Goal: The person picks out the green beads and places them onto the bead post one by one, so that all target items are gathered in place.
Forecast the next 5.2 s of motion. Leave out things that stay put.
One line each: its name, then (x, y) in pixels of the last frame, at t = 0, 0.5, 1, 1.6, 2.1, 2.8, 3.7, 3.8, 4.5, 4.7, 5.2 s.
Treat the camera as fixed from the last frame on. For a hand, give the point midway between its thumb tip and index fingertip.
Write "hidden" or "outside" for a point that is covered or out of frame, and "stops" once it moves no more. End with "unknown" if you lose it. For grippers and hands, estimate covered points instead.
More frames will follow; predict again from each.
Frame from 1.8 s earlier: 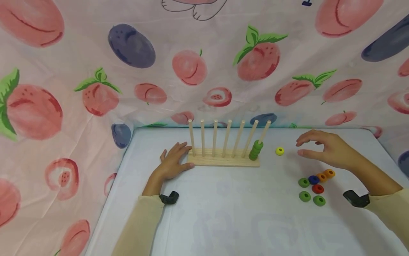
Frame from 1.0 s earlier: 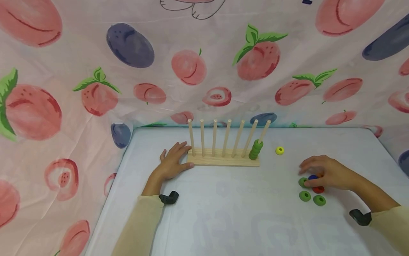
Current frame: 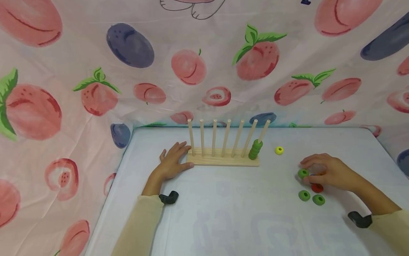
green wooden bead: (304, 174) (304, 158) (297, 143) (284, 123) (271, 119) (266, 125) (260, 140) stops
right hand: (302, 174) (303, 160) (296, 145) (282, 125) (271, 122) (266, 128) (270, 128) (273, 129) (295, 169) (299, 181) (304, 196)

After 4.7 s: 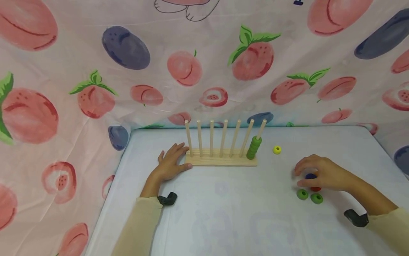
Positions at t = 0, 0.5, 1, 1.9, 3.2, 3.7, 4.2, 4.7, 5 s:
green wooden bead: (302, 194) (302, 194) (299, 190) (277, 141) (264, 123) (263, 124) (259, 136) stops
right hand: (296, 180) (302, 195) (299, 190) (278, 143) (263, 125) (263, 126) (265, 125) (290, 141) (300, 161)

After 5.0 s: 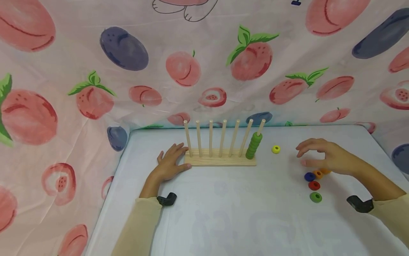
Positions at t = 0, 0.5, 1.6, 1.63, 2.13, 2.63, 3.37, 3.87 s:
green wooden bead: (316, 197) (316, 197) (307, 180) (307, 178) (294, 149) (279, 124) (265, 117) hidden
right hand: (299, 161) (312, 190) (306, 180) (306, 178) (292, 150) (278, 125) (263, 118) unknown

